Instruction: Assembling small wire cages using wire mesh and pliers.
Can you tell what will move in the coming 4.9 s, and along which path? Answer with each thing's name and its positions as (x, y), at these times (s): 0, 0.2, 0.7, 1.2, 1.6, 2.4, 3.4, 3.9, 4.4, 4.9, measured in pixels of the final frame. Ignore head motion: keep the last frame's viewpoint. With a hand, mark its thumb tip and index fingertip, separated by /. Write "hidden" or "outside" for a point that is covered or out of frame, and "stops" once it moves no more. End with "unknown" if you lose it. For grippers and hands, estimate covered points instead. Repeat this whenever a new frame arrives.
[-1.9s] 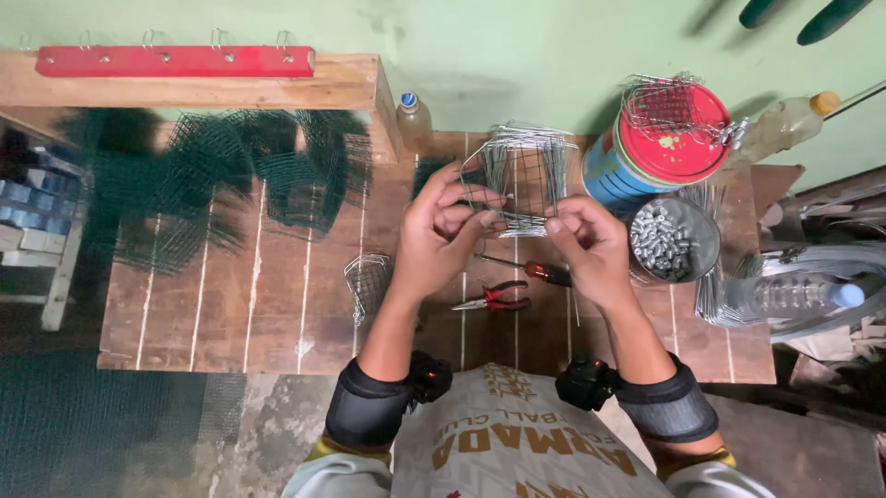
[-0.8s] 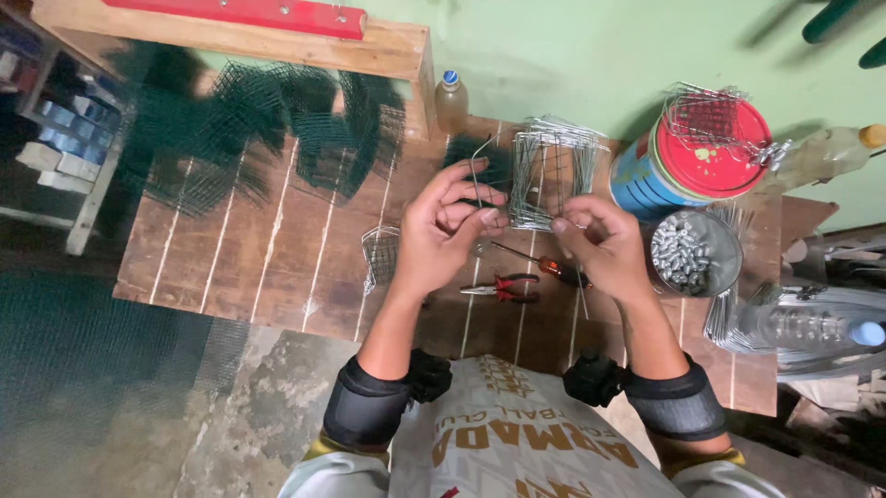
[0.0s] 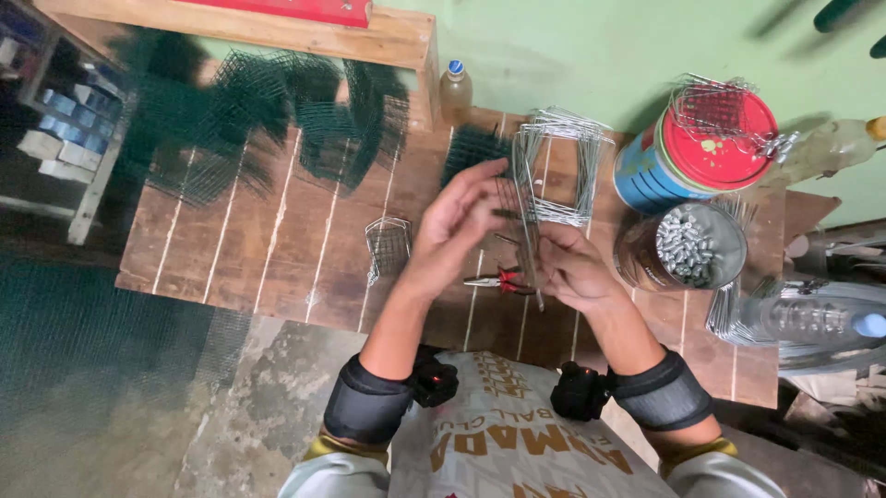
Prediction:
wire mesh panel with bent wire frame: (523, 224) (525, 233) (506, 200) (524, 224) (506, 223) (528, 196) (523, 155) (525, 152) (531, 150) (540, 156)
left hand: (492, 208)/(499, 162) (513, 229)/(522, 221) (488, 218)/(483, 211) (486, 227)/(494, 199) (472, 226)/(483, 193) (490, 233)/(491, 176) (483, 200)/(476, 141) (487, 195)/(481, 141) (492, 193)/(488, 139) (499, 196)/(499, 144)
right hand: (535, 239)/(517, 232) (528, 258)/(531, 271) (628, 213)/(577, 195) (575, 216)/(577, 200) (570, 210)/(564, 199) (550, 209)/(546, 187) (548, 218)/(545, 207) (557, 216)/(553, 207) (560, 213)/(561, 207) (565, 205)/(569, 205)

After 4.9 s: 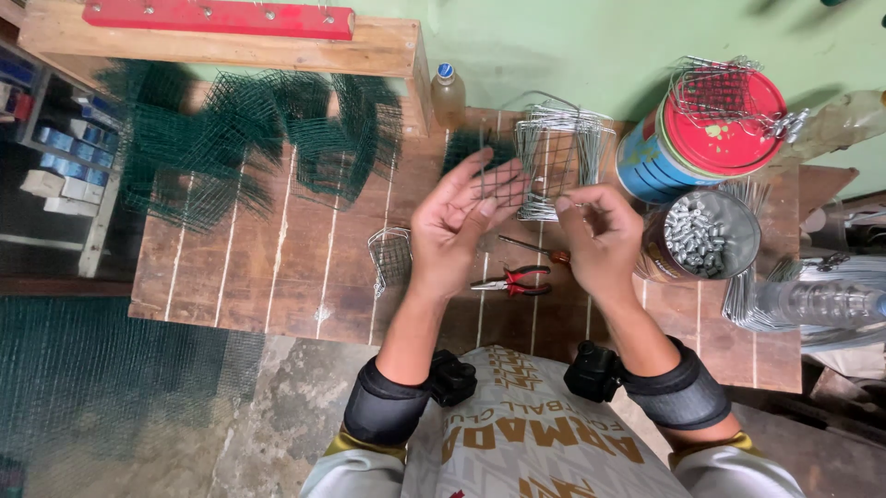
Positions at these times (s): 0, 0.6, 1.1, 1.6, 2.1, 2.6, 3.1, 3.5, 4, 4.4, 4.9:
wire mesh panel with bent wire frame: (532, 156) (515, 153) (524, 154) (528, 153) (536, 160) (552, 161) (542, 161) (533, 160) (529, 167) (525, 168) (532, 171)
left hand: (492, 200)/(488, 148) (487, 197)/(477, 148) (495, 200)/(484, 149) (497, 200)/(486, 148) (496, 207)/(491, 154) (501, 238)/(476, 163) (485, 215)/(481, 201) (472, 214)/(465, 207) (466, 224)/(458, 215) (457, 225)/(456, 218) (461, 228)/(467, 222)
right hand: (563, 203)/(566, 202) (564, 206)/(566, 201) (571, 209)/(571, 203) (572, 202)/(572, 207) (575, 205)/(575, 211) (580, 206)/(579, 207) (575, 207)/(574, 210) (565, 210)/(566, 210) (564, 213)/(562, 214) (555, 215)/(550, 213) (560, 217)/(558, 218)

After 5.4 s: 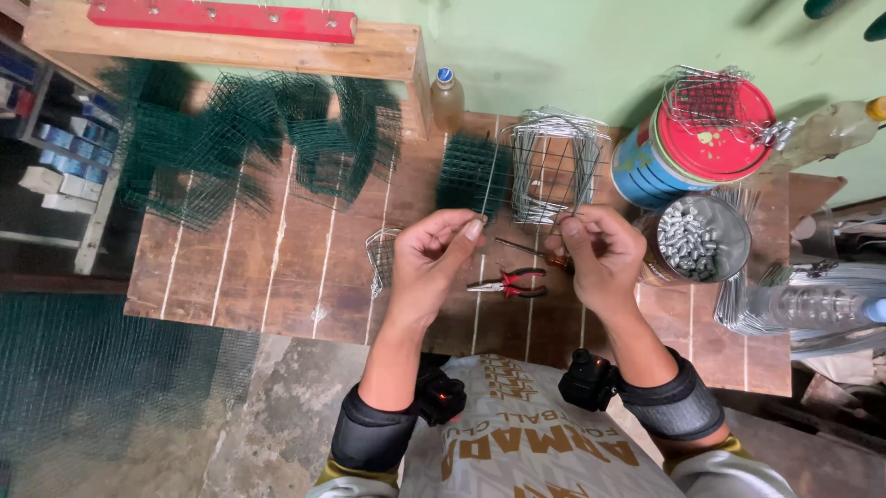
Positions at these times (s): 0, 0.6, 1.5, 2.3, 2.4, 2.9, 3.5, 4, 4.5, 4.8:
wire mesh panel with bent wire frame: (541, 172) (541, 173) (534, 190) (535, 195) (535, 195) (538, 197) (541, 196) (536, 187) (548, 183) (547, 183)
left hand: (475, 228)/(481, 220) (485, 229)/(485, 228) (455, 220)/(478, 223) (478, 226)/(474, 242) (478, 226)/(474, 242) (481, 226)/(475, 241) (488, 229)/(482, 244) (484, 223)/(477, 230) (501, 226)/(497, 213) (498, 226)/(496, 214)
right hand: (569, 222)/(564, 223) (565, 226)/(565, 229) (563, 232)/(558, 235) (562, 234)/(562, 243) (563, 234)/(562, 243) (565, 231)/(559, 247) (574, 222)/(566, 244) (562, 228)/(564, 231) (577, 220)/(569, 221) (579, 218)/(571, 226)

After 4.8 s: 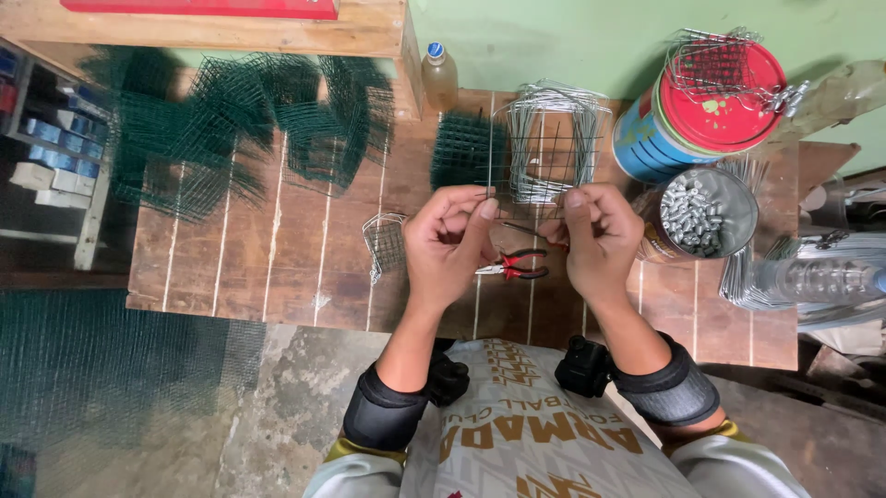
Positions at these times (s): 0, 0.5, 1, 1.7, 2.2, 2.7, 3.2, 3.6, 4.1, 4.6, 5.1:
wire mesh panel with bent wire frame: (540, 160) (539, 164) (539, 168) (546, 170) (538, 170) (540, 176) (542, 177) (550, 180) (562, 179) (564, 183) (553, 188)
left hand: (489, 208)/(487, 195) (487, 210)/(488, 195) (483, 209)/(491, 193) (494, 212)/(500, 196) (486, 210)/(492, 193) (487, 213)/(494, 199) (488, 210)/(496, 200) (493, 212)/(502, 203) (502, 215)/(508, 208) (506, 220)/(512, 212) (496, 216)/(503, 210)
right hand: (574, 196)/(567, 204) (577, 193)/(569, 210) (574, 199)/(568, 213) (581, 198)/(572, 212) (574, 201)/(565, 214) (573, 205)/(562, 215) (597, 191)/(579, 181) (607, 169)/(605, 170) (620, 172)/(614, 180) (618, 168)/(617, 177) (620, 179)/(608, 184)

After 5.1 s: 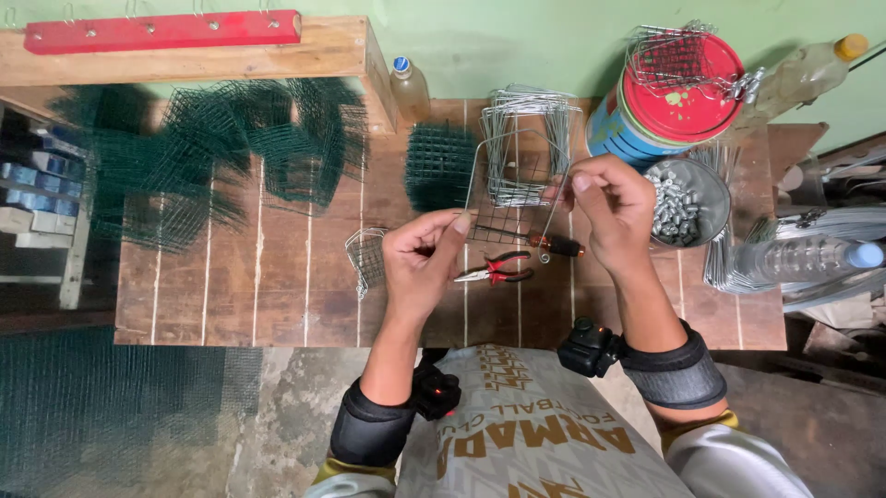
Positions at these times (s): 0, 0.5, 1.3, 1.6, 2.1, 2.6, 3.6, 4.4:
wire mesh panel with bent wire frame: (516, 191) (525, 193) (509, 202) (518, 251) (520, 264) (526, 279) (529, 291) (504, 285)
left hand: (463, 223)/(471, 216) (473, 230)/(475, 221) (458, 223)/(462, 215) (472, 247)/(469, 241) (470, 254)/(474, 245) (489, 263)/(489, 255) (486, 268)/(490, 258) (479, 255)/(489, 247)
right hand: (579, 177)/(569, 182) (570, 171)/(567, 177) (564, 180)/(565, 190) (562, 191)/(554, 164) (542, 219)/(526, 215) (546, 240)/(542, 241) (546, 243)/(573, 239) (522, 252)/(501, 236)

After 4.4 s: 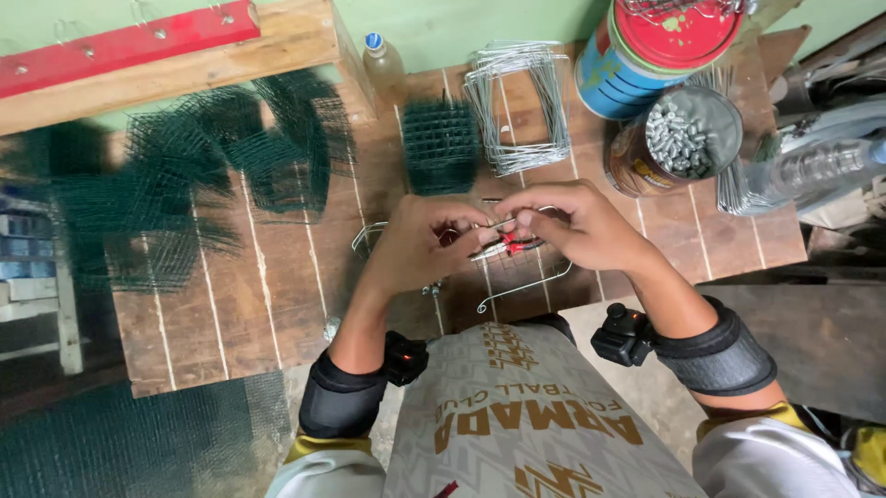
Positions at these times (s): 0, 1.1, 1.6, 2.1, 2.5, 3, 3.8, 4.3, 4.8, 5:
wire mesh panel with bent wire frame: (515, 260) (513, 270) (514, 275) (510, 274) (482, 203) (483, 193) (464, 162) (466, 169) (460, 177) (424, 168)
left hand: (483, 234)/(492, 224) (481, 249)/(488, 215) (483, 259)/(485, 208) (477, 259)/(490, 228) (437, 210)/(438, 194) (444, 204)/(438, 185) (488, 206)/(485, 191) (489, 218)/(488, 215) (490, 211)/(490, 212) (448, 207)/(447, 201)
right hand: (526, 222)/(502, 210) (519, 241)/(510, 236) (508, 252)/(508, 231) (501, 250)/(498, 222) (541, 186)/(520, 196) (521, 214)/(520, 216) (502, 191)/(502, 190) (517, 209)/(518, 204) (515, 195)/(507, 198) (509, 214)/(508, 205)

